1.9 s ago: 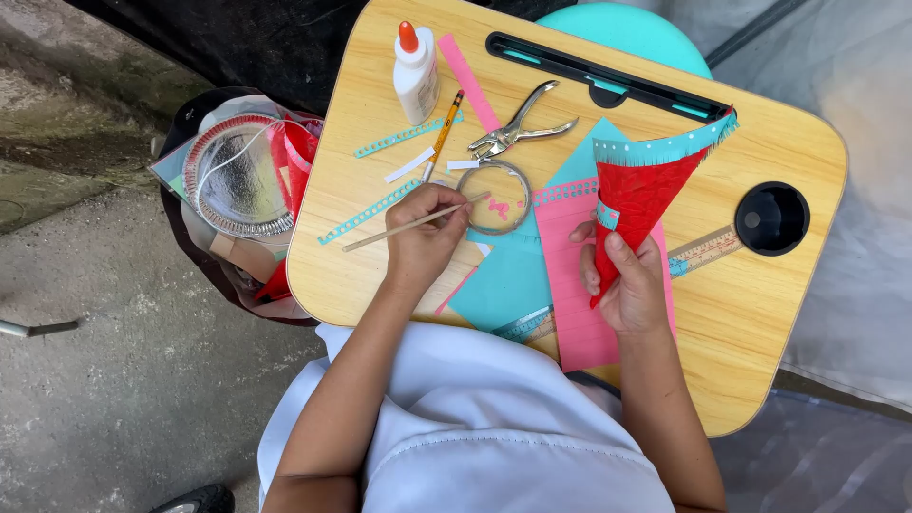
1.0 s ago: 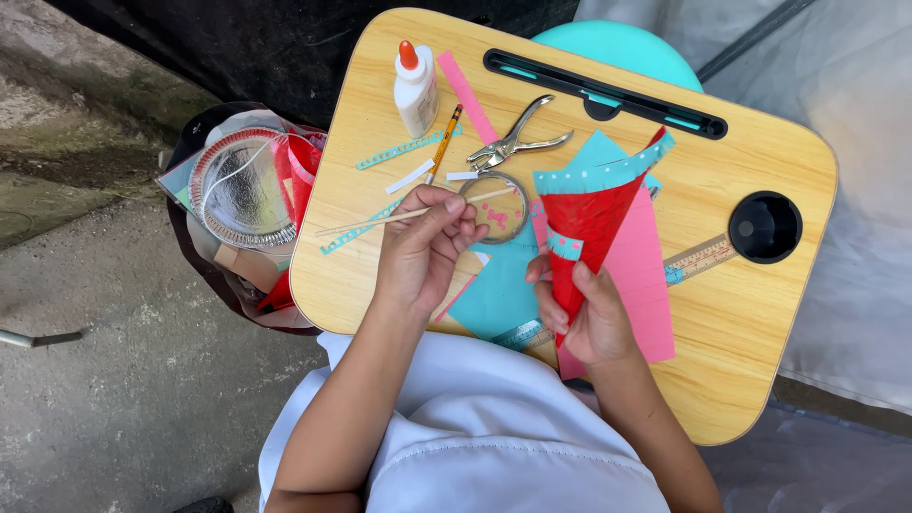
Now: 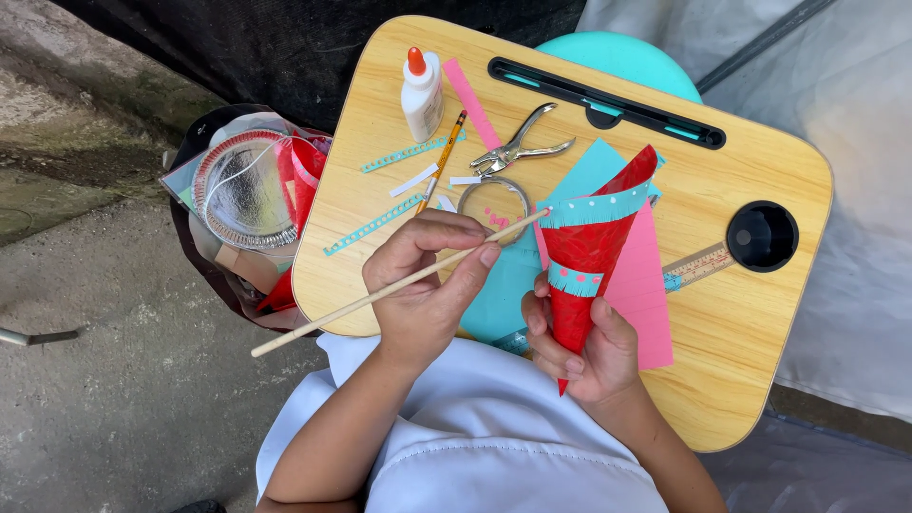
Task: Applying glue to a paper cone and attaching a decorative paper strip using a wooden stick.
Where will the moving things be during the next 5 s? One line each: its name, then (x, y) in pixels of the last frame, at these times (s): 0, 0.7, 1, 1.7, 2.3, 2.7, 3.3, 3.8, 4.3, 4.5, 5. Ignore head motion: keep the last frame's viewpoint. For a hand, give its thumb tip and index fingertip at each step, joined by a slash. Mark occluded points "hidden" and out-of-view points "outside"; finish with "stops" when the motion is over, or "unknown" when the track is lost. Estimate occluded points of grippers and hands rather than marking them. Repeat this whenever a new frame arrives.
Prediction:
red paper cone with teal trim: (586, 255) (583, 256) (582, 257) (580, 257) (582, 258) (585, 256) (635, 228) (625, 227) (616, 230) (588, 242) (572, 255)
wooden stick: (402, 282) (407, 294) (406, 296) (407, 304) (398, 295) (395, 291) (407, 211) (430, 225) (394, 216) (381, 248) (414, 306)
left hand: (494, 249)/(475, 241) (502, 249)/(487, 245) (499, 249)/(487, 246) (499, 249)/(485, 249) (490, 251)/(474, 245) (463, 223)/(457, 206) (469, 211)/(467, 205) (472, 214)/(471, 214) (469, 212)/(461, 206) (477, 222)/(462, 219) (518, 244)/(506, 245)
right hand: (601, 300)/(540, 291) (599, 308)/(538, 295) (597, 308)/(536, 296) (594, 309)/(534, 295) (599, 306)/(536, 296) (607, 299)/(545, 295) (646, 265)/(592, 253) (636, 262)/(584, 254) (624, 268)/(572, 259) (597, 283)/(548, 272) (575, 300)/(530, 282)

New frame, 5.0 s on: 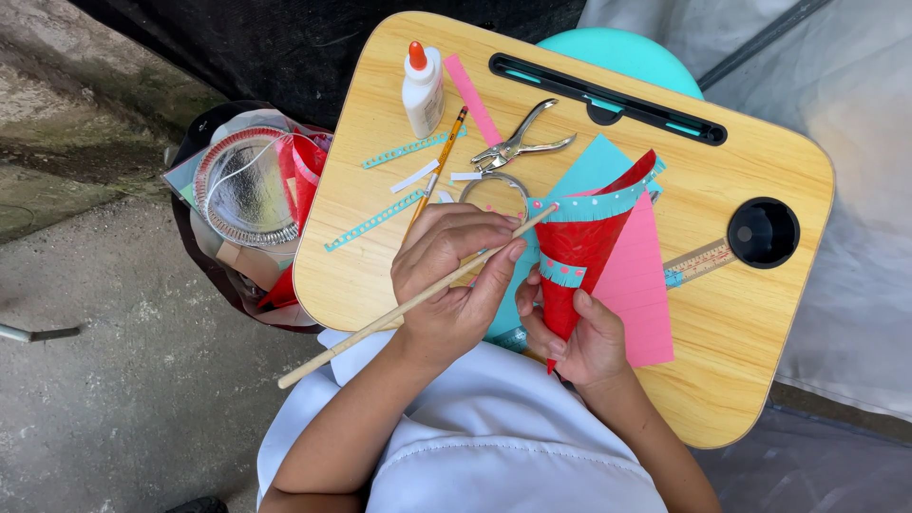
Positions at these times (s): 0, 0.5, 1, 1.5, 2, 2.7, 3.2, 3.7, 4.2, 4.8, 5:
red paper cone with teal trim: (576, 249) (574, 251) (572, 253) (571, 253) (610, 230) (617, 225) (599, 235) (576, 245) stops
wooden stick: (419, 296) (422, 300) (421, 305) (416, 301) (388, 219) (434, 228) (407, 203) (416, 222) (429, 244) (439, 266) (443, 272)
left hand: (523, 235)/(511, 236) (525, 237)/(517, 235) (520, 240)/(515, 240) (518, 240)/(513, 240) (471, 205)/(463, 201) (472, 217)/(472, 216) (458, 201)/(452, 197) (505, 214)/(488, 206) (521, 223)/(510, 215) (528, 226)/(522, 222) (530, 227)/(523, 226)
right hand: (579, 294)/(533, 276) (577, 298)/(532, 278) (574, 301)/(532, 280) (573, 297)/(530, 279) (611, 275)/(565, 260) (619, 265)/(574, 252) (598, 275)/(555, 262) (574, 285)/(535, 270) stops

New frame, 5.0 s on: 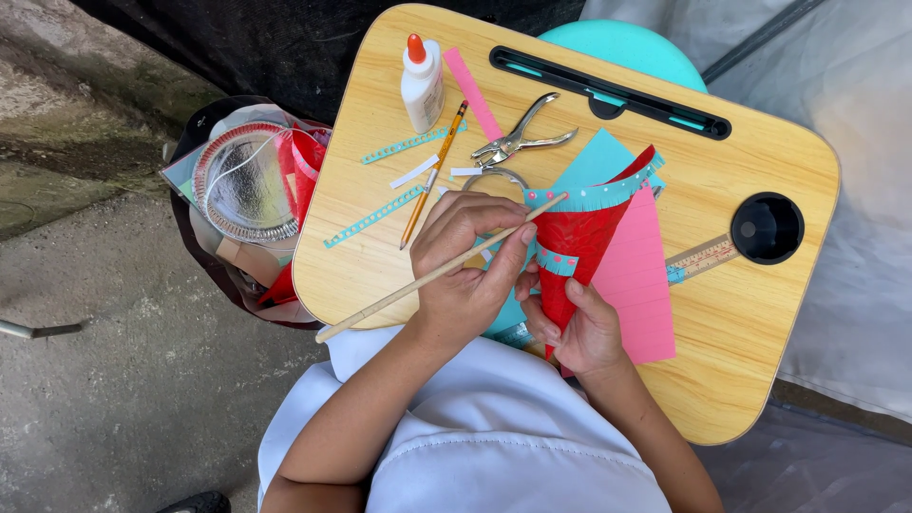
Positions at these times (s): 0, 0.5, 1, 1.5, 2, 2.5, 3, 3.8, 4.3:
red paper cone with teal trim: (573, 239) (574, 241) (576, 242) (577, 243) (572, 244) (603, 227) (617, 221) (606, 225) (604, 225)
wooden stick: (443, 266) (442, 271) (435, 270) (428, 276) (436, 275) (396, 229) (436, 232) (426, 222) (441, 229)
left hand: (532, 221)/(525, 220) (530, 222)/(524, 221) (525, 222)/(516, 223) (521, 224)/(509, 224) (526, 222)/(514, 223) (470, 197)/(462, 199) (479, 213)/(473, 215) stops
right hand: (573, 282)/(534, 265) (570, 283)/(534, 263) (569, 287)/(537, 263) (571, 286)/(537, 264) (568, 287)/(533, 266) (599, 269)/(559, 252) (610, 261)/(571, 245) (598, 264)/(563, 249) (597, 262)/(562, 249)

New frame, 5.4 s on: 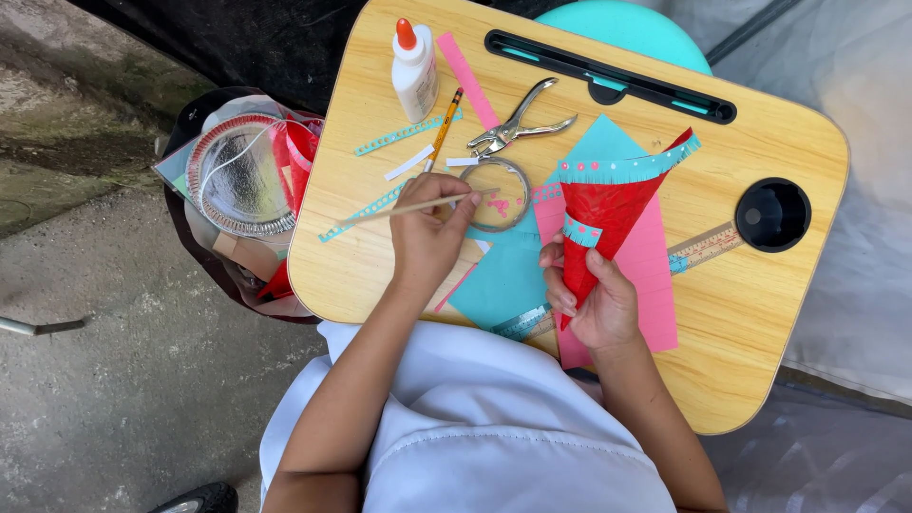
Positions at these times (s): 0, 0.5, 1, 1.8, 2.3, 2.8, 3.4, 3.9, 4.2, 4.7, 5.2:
red paper cone with teal trim: (600, 214) (599, 215) (600, 214) (576, 228) (571, 232) stops
wooden stick: (419, 207) (442, 197) (469, 179) (403, 196) (432, 222) (436, 229) (439, 237) (444, 244) (454, 253) (424, 217) (408, 186)
left hand: (476, 193)/(468, 195) (488, 189)/(479, 192) (496, 185)/(484, 186) (490, 184)/(489, 185) (527, 197)/(517, 196) (531, 200)/(519, 196) (531, 204)/(519, 200) (529, 210)/(525, 203) (534, 216)/(532, 206) (524, 199)/(517, 196) (506, 182)/(506, 181)
right hand: (589, 252)/(557, 238) (590, 253)/(557, 239) (589, 253)/(557, 239) (565, 264)/(537, 248) (559, 268)/(533, 250) stops

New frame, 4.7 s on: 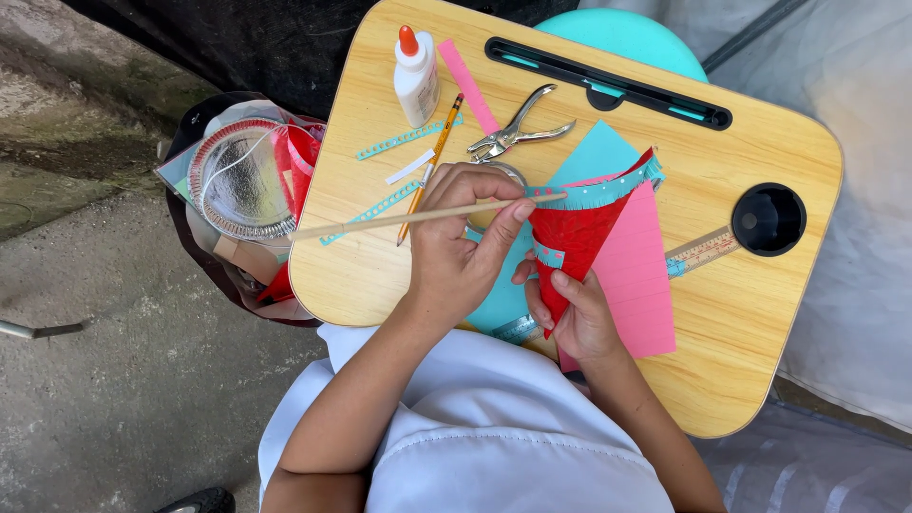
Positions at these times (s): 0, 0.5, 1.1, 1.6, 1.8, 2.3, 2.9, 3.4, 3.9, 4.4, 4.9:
red paper cone with teal trim: (570, 235) (567, 233) (568, 233) (569, 235) (570, 234) (604, 215) (594, 218) (586, 221) (568, 234) stops
wooden stick: (428, 215) (411, 185) (412, 189) (413, 193) (402, 193) (419, 188) (442, 194) (399, 183) (440, 234) (451, 247) (454, 250)
left hand: (526, 197)/(519, 195) (508, 181)/(507, 180) (512, 180)/(511, 179) (511, 184)/(509, 185) (499, 182)/(496, 183) (472, 180)/(467, 188) (487, 188)/(477, 194) (472, 177)/(466, 181) (536, 203)/(521, 199) stops
right hand: (556, 272)/(533, 251) (556, 274)/(530, 255) (556, 273)/(530, 254) (558, 273)/(532, 253) (561, 272)/(533, 254) (588, 253)/(561, 238) (580, 256)/(554, 240) (571, 259)/(546, 238) (548, 266)/(528, 250) stops

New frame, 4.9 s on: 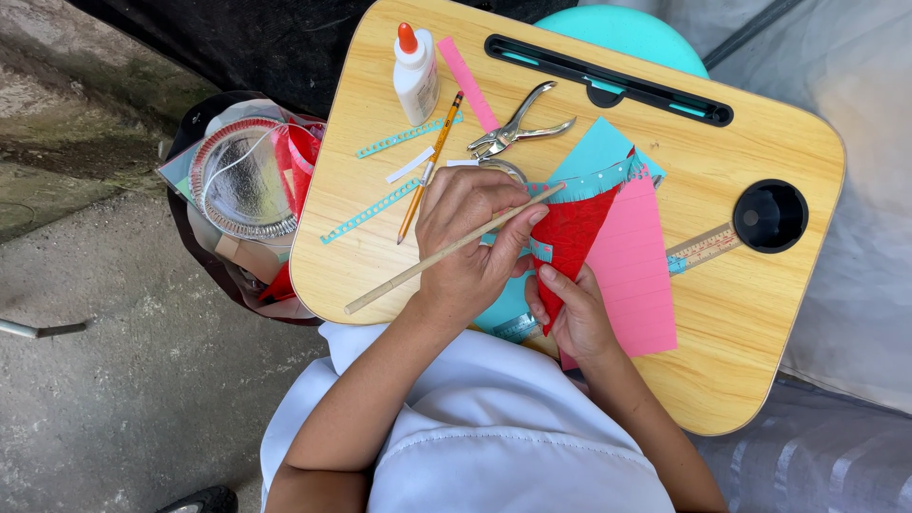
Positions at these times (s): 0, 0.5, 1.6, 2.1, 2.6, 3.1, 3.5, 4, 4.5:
red paper cone with teal trim: (569, 231) (566, 231) (561, 234) (563, 234) (609, 208) (608, 210) (587, 217) (567, 225) (559, 230)
wooden stick: (456, 247) (454, 238) (407, 180) (421, 198) (407, 188) (433, 193) (399, 174) (432, 172) (420, 178)
left hand: (542, 204)/(530, 197) (540, 206)/(530, 196) (502, 176)/(493, 181) (518, 191)/(507, 193) (471, 182)/(462, 190) (479, 191)/(466, 202) (444, 167)/(444, 176) (467, 165)/(472, 175) (482, 170)/(480, 177)
right hand: (544, 266)/(531, 253) (545, 263)/(529, 254) (545, 270)/(525, 244) (547, 271)/(527, 245) (600, 245)/(565, 224) (600, 245)/(564, 223) (590, 246)/(550, 228) (571, 255)/(534, 239) (562, 260)/(530, 243)

